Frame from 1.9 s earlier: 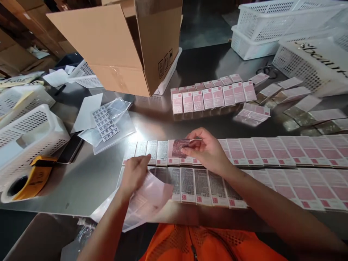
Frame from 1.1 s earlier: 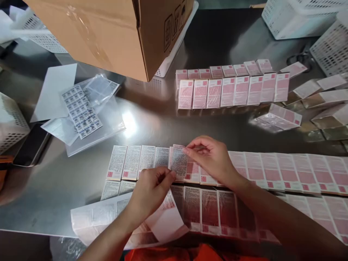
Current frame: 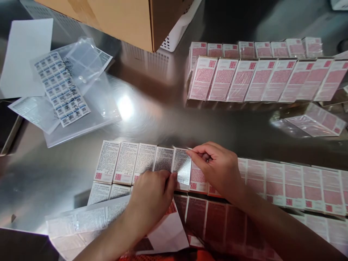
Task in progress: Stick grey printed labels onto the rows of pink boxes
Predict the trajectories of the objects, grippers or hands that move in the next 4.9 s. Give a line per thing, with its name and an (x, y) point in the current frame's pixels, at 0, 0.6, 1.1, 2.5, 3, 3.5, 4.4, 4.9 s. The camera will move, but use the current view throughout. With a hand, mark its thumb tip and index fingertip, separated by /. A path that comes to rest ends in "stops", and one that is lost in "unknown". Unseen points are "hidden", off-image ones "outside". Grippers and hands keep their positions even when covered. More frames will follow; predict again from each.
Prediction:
backing sheet of grey labels: (117, 231) (120, 231) (124, 246) hidden (98, 225) (73, 235) outside outside
grey printed label: (182, 167) (182, 166) (179, 164) (132, 158) stops
right hand: (190, 150)/(193, 156) (190, 151)/(194, 156) (181, 156)/(194, 141) outside unknown

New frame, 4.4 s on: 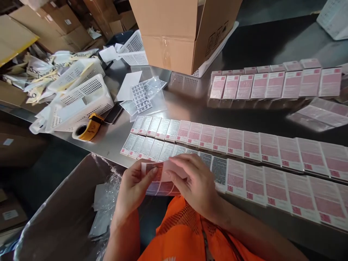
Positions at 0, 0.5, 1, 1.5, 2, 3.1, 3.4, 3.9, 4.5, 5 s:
backing sheet of grey labels: (162, 179) (161, 194) (162, 194) (165, 189) (160, 188) (160, 164) (161, 162) (164, 156) (166, 151) (168, 151)
grey printed label: hidden hidden hidden hidden (156, 168) (188, 128) (186, 130) (186, 132) stops
left hand: (158, 168)/(159, 164) (158, 178)/(158, 172) (158, 176)/(159, 172) (161, 174)/(161, 169) (149, 165)/(153, 163) (182, 130)/(181, 136) (180, 131)/(179, 139) stops
right hand: (171, 170)/(169, 160) (163, 176)/(163, 175) (165, 173)/(165, 169) (166, 170)/(167, 161) (165, 176)/(162, 178) (188, 123)/(194, 120) (187, 117)/(191, 121) (188, 118)/(191, 123) stops

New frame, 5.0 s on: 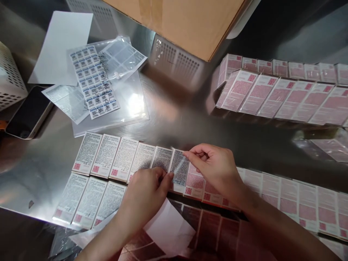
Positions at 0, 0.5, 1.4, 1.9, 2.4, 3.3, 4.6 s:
backing sheet of grey labels: (150, 236) (149, 235) (152, 258) outside outside outside outside
left hand: (170, 172)/(168, 189) (171, 172)/(169, 189) (177, 174)/(164, 189) (160, 187)/(146, 213) outside/(60, 240) outside outside
right hand: (186, 151)/(189, 157) (187, 152)/(194, 144) (209, 163)/(222, 140) (184, 186)/(193, 168) outside/(184, 244) outside outside

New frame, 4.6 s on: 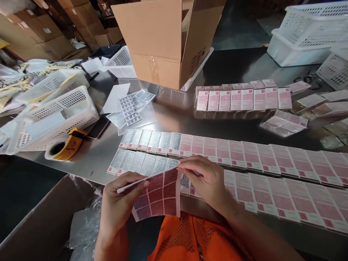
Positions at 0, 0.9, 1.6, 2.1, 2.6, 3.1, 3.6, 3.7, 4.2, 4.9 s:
backing sheet of grey labels: (157, 193) (159, 188) (158, 191) (158, 189) (140, 187) (158, 181) (165, 173) (165, 172) (163, 169) (164, 167)
grey printed label: hidden hidden hidden hidden (173, 215) (191, 137) (189, 138) (189, 139) (187, 141) (187, 142)
left hand: (148, 183)/(145, 182) (147, 187)/(144, 182) (148, 185)/(145, 182) (147, 181)/(141, 176) (128, 159)/(118, 159) (173, 137)/(168, 148) (187, 143)/(181, 154) (186, 143)/(182, 155) (183, 146)/(180, 156) (183, 146)/(179, 154)
right hand: (182, 166)/(178, 169) (187, 167)/(180, 168) (185, 166)/(178, 163) (183, 168)/(176, 168) (190, 211)/(189, 214) (194, 136)/(201, 130) (190, 128)/(195, 132) (189, 129)/(193, 133) (188, 132)/(191, 136) (187, 133)/(191, 137)

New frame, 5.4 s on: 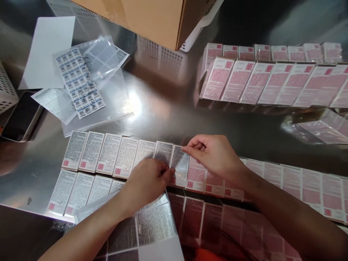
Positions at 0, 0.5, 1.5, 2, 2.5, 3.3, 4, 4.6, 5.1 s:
backing sheet of grey labels: (137, 228) (138, 228) outside outside outside outside outside outside outside
grey printed label: (180, 164) (179, 163) (178, 157) stops
left hand: (172, 169)/(167, 185) (174, 169)/(166, 185) (166, 176)/(150, 200) outside outside outside outside outside/(87, 235) (159, 218)/(151, 217)
right hand: (182, 147)/(187, 152) (184, 151)/(195, 141) (188, 176)/(187, 167) outside unknown

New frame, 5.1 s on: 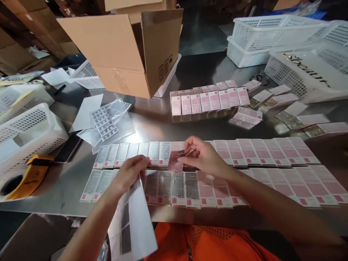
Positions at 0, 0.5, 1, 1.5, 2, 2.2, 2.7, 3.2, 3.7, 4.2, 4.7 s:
backing sheet of grey labels: (130, 221) (151, 201) (151, 189) (151, 186) (152, 186) (152, 185) (153, 184) (156, 193) (155, 205) (165, 218) (159, 224)
grey printed label: (176, 161) (176, 150) stops
left hand: (150, 158)/(148, 165) (174, 157)/(170, 166) (172, 154)/(170, 165) (172, 155)/(172, 164) (173, 155)/(172, 165) (173, 155)/(171, 165) (173, 155)/(170, 165) (176, 154)/(171, 165) (175, 154)/(165, 168) (149, 169)/(152, 179) (150, 200)/(149, 194)
right hand: (179, 160)/(186, 152) (178, 142)/(183, 141) (177, 140)/(180, 143) (177, 139)/(180, 143) (177, 141)/(180, 144) (177, 140)/(180, 144) (181, 140)/(182, 134) (181, 140)/(181, 128) (186, 154)/(185, 149) (170, 194)/(164, 184) (162, 193)/(158, 196)

